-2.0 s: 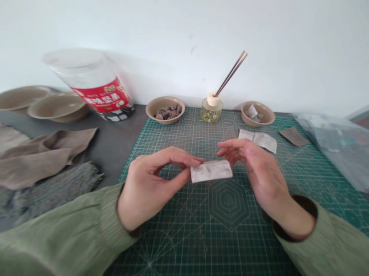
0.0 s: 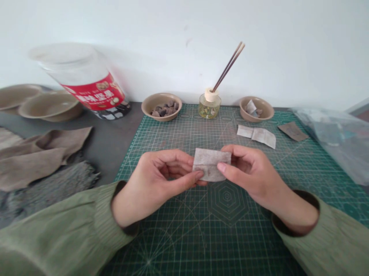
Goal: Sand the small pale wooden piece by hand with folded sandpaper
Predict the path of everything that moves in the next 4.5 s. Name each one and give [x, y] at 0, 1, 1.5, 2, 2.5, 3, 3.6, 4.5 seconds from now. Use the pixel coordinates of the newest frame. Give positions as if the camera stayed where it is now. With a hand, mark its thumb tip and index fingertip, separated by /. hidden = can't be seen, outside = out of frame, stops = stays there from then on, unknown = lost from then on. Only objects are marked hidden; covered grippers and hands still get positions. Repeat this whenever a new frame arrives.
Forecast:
narrow folded sandpaper piece: [211, 165] [281, 121] [288, 122] stops
wider folded sandpaper piece: [293, 131] [293, 131] [293, 131] [280, 140] [245, 165] [225, 144] [222, 158] [226, 161]
small pale wooden piece: hidden [196, 169] [196, 169] [196, 169] [196, 169] [196, 169] [201, 163] [204, 173]
left hand: [210, 180]/[198, 173] [196, 158]/[193, 140] [196, 158]/[193, 143] [197, 160]/[195, 148] [220, 176]/[215, 149] [209, 163]/[198, 158] [211, 168]/[198, 161] [205, 175]/[203, 175]
right hand: [210, 173]/[217, 170] [285, 116]/[285, 119] [292, 124]/[297, 119] unknown

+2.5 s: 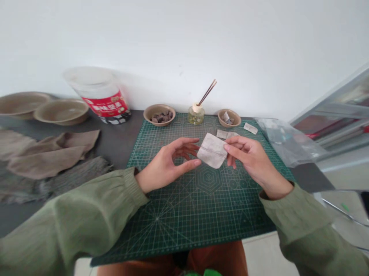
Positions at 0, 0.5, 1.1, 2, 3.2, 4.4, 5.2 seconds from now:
wider folded sandpaper piece: [213, 150] [204, 140] [204, 152] [207, 153] [195, 162] stops
left hand: [201, 161]/[199, 146] [195, 154]/[187, 152] [196, 159]/[188, 156] [192, 165]/[191, 165] [190, 165]/[190, 166] stops
right hand: [221, 143]/[221, 146] [201, 140]/[201, 143] [200, 156]/[199, 149] [204, 156]/[203, 154] [187, 163]/[201, 164] [186, 164]/[198, 163] [191, 165]/[199, 164]

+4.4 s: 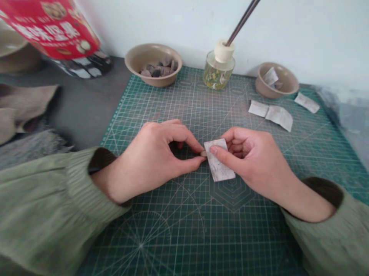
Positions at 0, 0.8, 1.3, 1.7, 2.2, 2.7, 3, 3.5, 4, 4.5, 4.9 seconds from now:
right hand: [197, 156]/[218, 155] [205, 157]/[219, 157] [207, 156]/[219, 157] [208, 154]/[220, 157] [204, 156]/[218, 156] [205, 155]/[219, 157] [204, 158]/[219, 158] [196, 156]/[217, 156] [197, 157]/[217, 157] [199, 156]/[217, 156] [202, 156]/[218, 157]

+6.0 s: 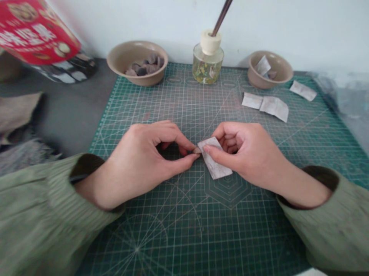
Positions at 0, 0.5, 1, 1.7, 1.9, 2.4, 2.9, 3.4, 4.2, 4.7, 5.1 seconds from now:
wider folded sandpaper piece: [215, 158] [214, 159] [223, 150] [221, 155] [219, 157] [216, 158] [215, 158] [214, 157] [215, 156] [214, 157] [219, 161]
left hand: [196, 153]/[194, 157] [195, 154]/[194, 156] [198, 155]/[195, 157] [195, 156]/[199, 155] [198, 157]/[202, 157] [200, 158]/[198, 161] [197, 157]/[197, 161] [198, 156]/[197, 161] [198, 156]/[197, 162] stops
right hand: [197, 154]/[214, 155] [196, 155]/[213, 154] [198, 148]/[222, 148] [203, 152]/[214, 155] [201, 153]/[212, 156] stops

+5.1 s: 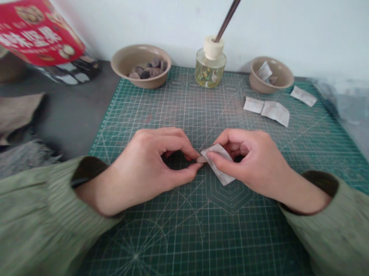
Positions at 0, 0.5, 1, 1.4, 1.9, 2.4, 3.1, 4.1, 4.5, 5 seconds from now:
wider folded sandpaper piece: [219, 164] [223, 157] [221, 158] [223, 161] [224, 159] [221, 161] [217, 164] [217, 164] [216, 159] [215, 159]
left hand: [199, 160]/[197, 167] [200, 159]/[198, 167] [199, 160]/[199, 165] [194, 160]/[202, 161] [197, 159]/[207, 159] [197, 158]/[199, 158] stops
right hand: [202, 155]/[211, 160] [199, 156]/[215, 153] [205, 154]/[215, 157] [205, 159]/[217, 158] [202, 158]/[218, 156] [202, 158]/[215, 159] [194, 161]/[211, 159] [193, 161]/[212, 158] [197, 159]/[212, 158] [196, 159]/[211, 158]

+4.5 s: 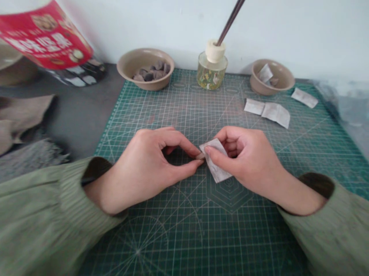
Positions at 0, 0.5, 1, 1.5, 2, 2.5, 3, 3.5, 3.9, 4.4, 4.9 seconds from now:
wider folded sandpaper piece: [217, 160] [216, 160] [228, 166] [234, 155] [235, 161] [241, 142] [237, 143] [238, 144] [236, 152] [219, 168] [221, 169]
small pale wooden piece: [200, 156] [199, 156] [201, 153] [205, 156] [202, 154] [203, 153] [207, 162] [207, 161] [205, 159] [203, 166] [203, 164]
left hand: [199, 160]/[197, 160] [198, 160]/[199, 160] [199, 157]/[202, 156] [205, 157]/[202, 157] [201, 158]/[202, 156] [203, 158]/[202, 156] [206, 163]/[207, 159] [206, 162]/[204, 161] [204, 160]/[204, 159] [201, 166]/[202, 167] [201, 164]/[204, 166]
right hand: [199, 160]/[213, 159] [198, 160]/[213, 159] [211, 164]/[226, 163] [209, 154]/[231, 152] [216, 160]/[221, 158] [225, 135]/[232, 138] [222, 133]/[234, 138] [223, 133]/[233, 138] [214, 145]/[227, 146] [206, 158]/[214, 163] [208, 159]/[217, 166]

